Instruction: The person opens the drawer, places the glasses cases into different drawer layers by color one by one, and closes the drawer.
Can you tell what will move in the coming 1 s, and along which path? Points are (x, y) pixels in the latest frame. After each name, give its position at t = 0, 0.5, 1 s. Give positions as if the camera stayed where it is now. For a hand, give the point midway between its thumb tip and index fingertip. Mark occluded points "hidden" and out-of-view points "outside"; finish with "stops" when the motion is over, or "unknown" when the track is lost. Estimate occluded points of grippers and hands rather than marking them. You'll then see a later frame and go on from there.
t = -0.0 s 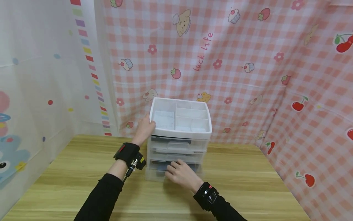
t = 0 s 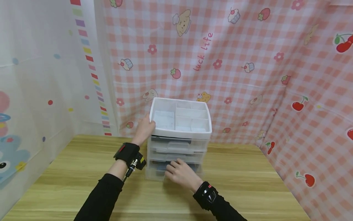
right hand: (168, 170) (168, 164) (169, 162)

